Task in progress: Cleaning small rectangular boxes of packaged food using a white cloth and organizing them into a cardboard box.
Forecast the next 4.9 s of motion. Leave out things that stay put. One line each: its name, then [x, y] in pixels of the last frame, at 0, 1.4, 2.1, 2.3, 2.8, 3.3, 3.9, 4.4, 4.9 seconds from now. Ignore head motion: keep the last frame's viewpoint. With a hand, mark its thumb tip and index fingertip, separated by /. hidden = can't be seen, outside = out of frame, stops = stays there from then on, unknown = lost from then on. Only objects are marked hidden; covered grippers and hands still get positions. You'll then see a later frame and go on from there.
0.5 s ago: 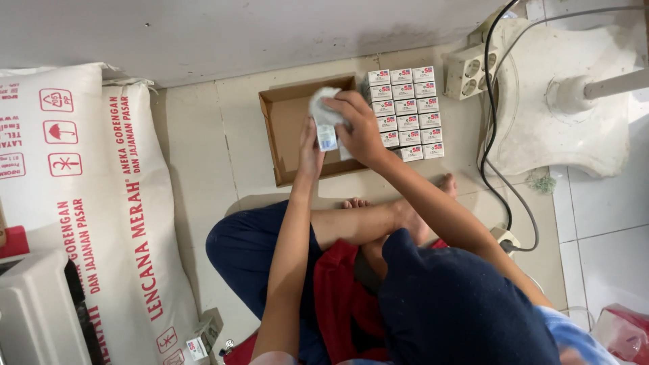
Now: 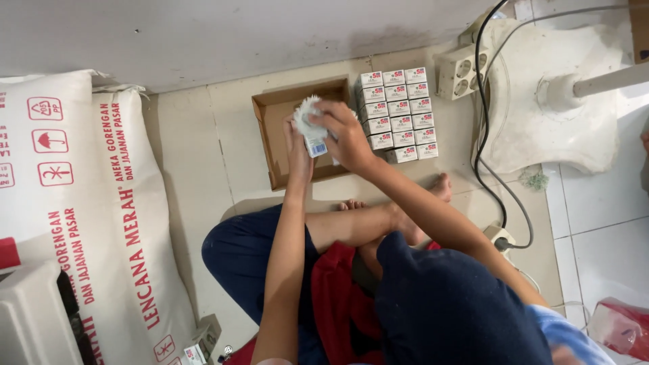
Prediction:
white cloth: [311, 117] [322, 131] [327, 129] [321, 143] [323, 136] [328, 121] [317, 112] [321, 156] [307, 134]
left hand: [295, 123]/[305, 115] [297, 126]/[302, 116] [302, 126]/[307, 117] [289, 124]/[294, 116] [297, 125]/[298, 116] [305, 127]/[309, 117] [304, 123]/[303, 113] [286, 114]/[283, 116] [316, 126]/[308, 116]
right hand: [327, 127]/[309, 119] [328, 131]/[317, 131] [333, 132]/[318, 129] [326, 156]/[312, 159] [331, 142]/[315, 145] [337, 125]/[318, 130] [328, 129]/[311, 129] [337, 163]/[316, 165] [320, 142]/[307, 135]

